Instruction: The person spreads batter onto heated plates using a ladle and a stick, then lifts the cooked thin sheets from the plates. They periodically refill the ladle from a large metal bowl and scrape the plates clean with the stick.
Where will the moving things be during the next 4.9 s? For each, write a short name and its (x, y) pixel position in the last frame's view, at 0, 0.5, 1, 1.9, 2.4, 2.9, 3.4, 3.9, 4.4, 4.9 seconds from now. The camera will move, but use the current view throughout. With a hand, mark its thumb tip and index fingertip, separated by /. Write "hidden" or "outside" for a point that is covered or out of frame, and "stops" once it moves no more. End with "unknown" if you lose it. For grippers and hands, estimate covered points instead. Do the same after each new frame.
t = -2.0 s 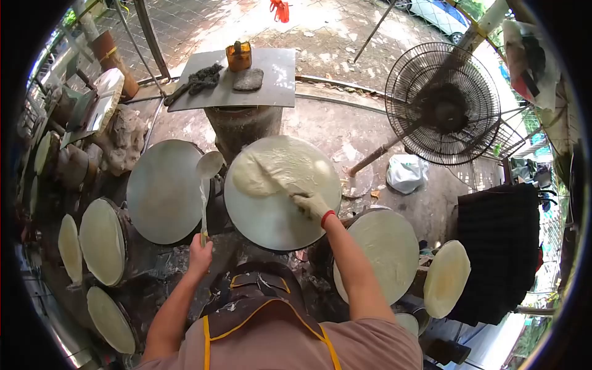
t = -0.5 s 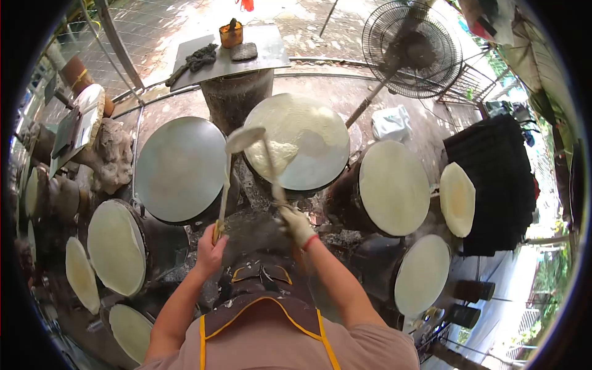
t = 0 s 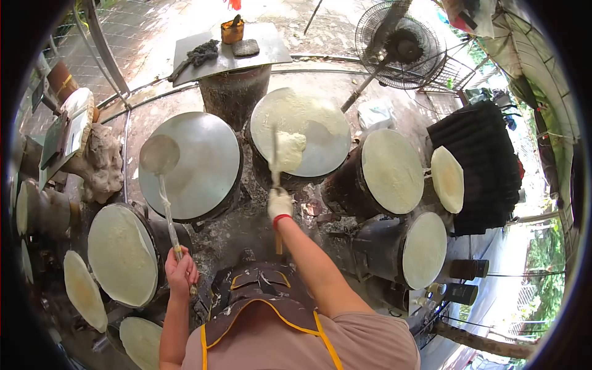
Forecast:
long-handled metal ladle: (166, 202) (193, 216) (298, 200) (296, 188) (308, 192) (309, 184) (320, 155) (309, 178) (201, 144) (163, 142)
long flat spreading stick with wooden handle: (277, 185) (297, 190) (342, 185) (354, 170) (341, 154) (347, 152) (340, 173) (339, 177) (249, 162) (232, 165)
left hand: (186, 255)/(185, 250) (214, 268)/(211, 258) (314, 252)/(310, 244) (303, 234)/(299, 227) (310, 226)/(310, 222) (314, 210)/(313, 211) (322, 182)/(321, 182) (314, 209)/(315, 207) (207, 178)/(200, 174) (158, 181)/(155, 170)
right hand: (275, 188)/(275, 189) (293, 192)/(290, 195) (346, 192)/(342, 192) (348, 177)/(346, 171) (344, 159)/(341, 157) (350, 156)/(344, 157) (348, 185)/(343, 180) (342, 182)/(337, 175) (253, 174)/(253, 164) (230, 174)/(233, 169)

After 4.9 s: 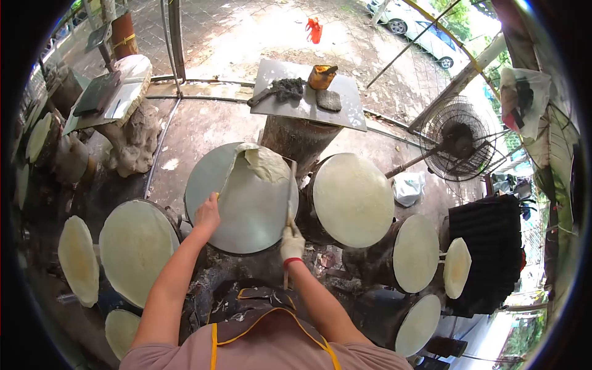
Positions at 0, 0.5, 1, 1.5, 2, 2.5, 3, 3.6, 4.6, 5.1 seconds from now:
long-handled metal ladle: (230, 171) (211, 177) (189, 197) (172, 207) (157, 243) (170, 285) (193, 297) (174, 316) (173, 337) (237, 317)
long flat spreading stick with wooden handle: (290, 217) (260, 201) (267, 201) (245, 205) (263, 179) (256, 184) (274, 213) (268, 266) (269, 271) (300, 248)
left hand: (214, 208)/(214, 196) (187, 215)/(192, 195) (165, 238)/(171, 218) (177, 253)/(169, 240) (197, 279)/(192, 272) (212, 307)/(206, 302) (233, 317)/(226, 311) (202, 348)/(200, 339) (201, 369)/(197, 359) (263, 349)/(259, 338)
right hand: (286, 226)/(289, 220) (263, 209)/(263, 205) (265, 207)/(264, 202) (255, 209)/(252, 207) (265, 183)/(260, 182) (258, 183)/(257, 187) (280, 209)/(278, 212) (271, 272)/(266, 269) (264, 276)/(261, 274) (305, 257)/(304, 255)

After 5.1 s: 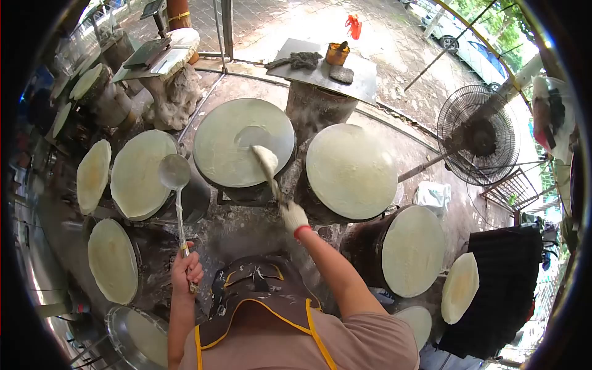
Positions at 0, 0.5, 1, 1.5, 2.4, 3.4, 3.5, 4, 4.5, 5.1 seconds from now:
long-handled metal ladle: (179, 208) (192, 201) (186, 204) (209, 199) (210, 168) (107, 305) (106, 315) (99, 329) (97, 285) (94, 282)
long flat spreading stick with wooden handle: (278, 194) (289, 172) (274, 171) (290, 151) (277, 176) (115, 225) (107, 219) (93, 223) (147, 146) (148, 146)
thin round cooked sheet with browned centre: (113, 261) (113, 261) (113, 261) (113, 261) (113, 261) (113, 261) (113, 261) (103, 261) (130, 179) (136, 176)
left hand: (188, 255)/(190, 243) (204, 246)/(202, 238) (187, 238)/(189, 232) (209, 232)/(212, 228) (212, 202)/(216, 201) (118, 317)/(118, 316) (116, 327)/(117, 326) (108, 337)/(109, 335) (105, 298)/(107, 294) (103, 296)/(104, 292)
right hand: (280, 203)/(282, 204) (293, 181)/(296, 181) (272, 173)/(274, 172) (290, 152)/(291, 152) (279, 186)/(277, 180) (116, 233)/(120, 229) (105, 226)/(112, 220) (96, 239)/(99, 238) (141, 155)/(147, 154) (144, 158)/(152, 153)

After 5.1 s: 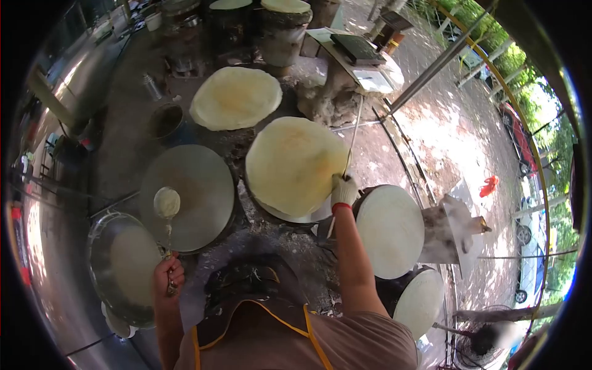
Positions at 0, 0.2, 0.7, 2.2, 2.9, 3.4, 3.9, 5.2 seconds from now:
long-handled metal ladle: (168, 231) (149, 236) (133, 239) (187, 365) (183, 353) (191, 350) (201, 348) (162, 333)
long flat spreading stick with wooden handle: (346, 171) (312, 118) (242, 25) outside (215, 366) (218, 362) (221, 356) (185, 348)
thin round cooked sheet with browned centre: (296, 166) (278, 140) (264, 72) (235, 97) stops
left hand: (170, 257)/(176, 254) (152, 259)/(157, 256) (142, 259)/(144, 261) outside (204, 368)/(204, 364) (208, 363)/(210, 358) (212, 358)/(216, 354) (183, 341)/(185, 340)
right hand: (335, 177)/(340, 178) (300, 137)/(306, 133) (255, 38)/(264, 35) (206, 331)/(206, 330) (190, 243)/(189, 246) (222, 254)/(224, 256) (224, 236)/(227, 240) (187, 348)/(179, 341)

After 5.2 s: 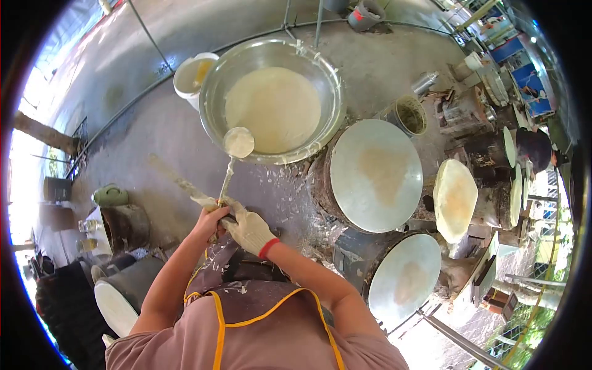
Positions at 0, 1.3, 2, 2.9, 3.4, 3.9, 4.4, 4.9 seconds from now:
long-handled metal ladle: (229, 173) (255, 81) outside (402, 266) (430, 326) (430, 288) (439, 271) (439, 264)
long flat spreading stick with wooden handle: (220, 213) (302, 123) (304, 39) (351, 314) (373, 336) (395, 311) (389, 311) (408, 298)
left hand: (228, 207)/(229, 209) (244, 98)/(239, 101) (269, 2)/(264, 9) (386, 265)/(382, 262) (406, 323)/(406, 320) (416, 276)/(419, 273) (426, 257)/(430, 254) (425, 237)/(435, 247)
right hand: (226, 221)/(229, 203) (300, 127)/(308, 127) (306, 36)/(302, 37) (343, 318)/(353, 310) (375, 337)/(378, 334) (392, 314)/(392, 312) (391, 310)/(389, 309) (405, 301)/(404, 298)

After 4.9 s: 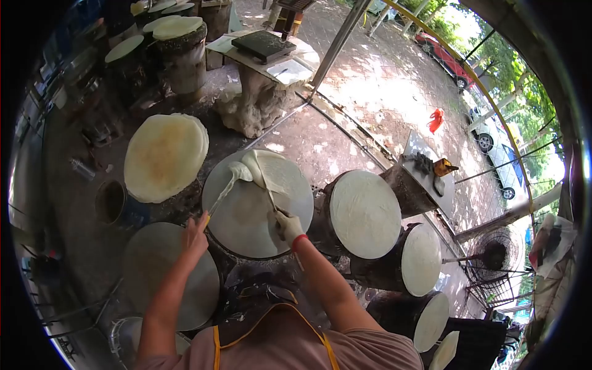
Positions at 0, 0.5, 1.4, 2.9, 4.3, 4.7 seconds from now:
long-handled metal ladle: (225, 191) (208, 212) (195, 224) (250, 269) (164, 332) (193, 335)
long flat spreading stick with wooden handle: (276, 209) (294, 212) (267, 206) (293, 218) (249, 283) (284, 276)
left hand: (198, 234)/(205, 212) (191, 260)/(190, 238) (222, 264)/(219, 263) (271, 315)/(261, 308) (195, 368)/(189, 358) (221, 367)/(217, 359)
right hand: (279, 215)/(277, 211) (289, 210)/(287, 208) (275, 208)/(270, 209) (303, 216)/(300, 218) (250, 289)/(252, 286) (286, 287)/(285, 284)

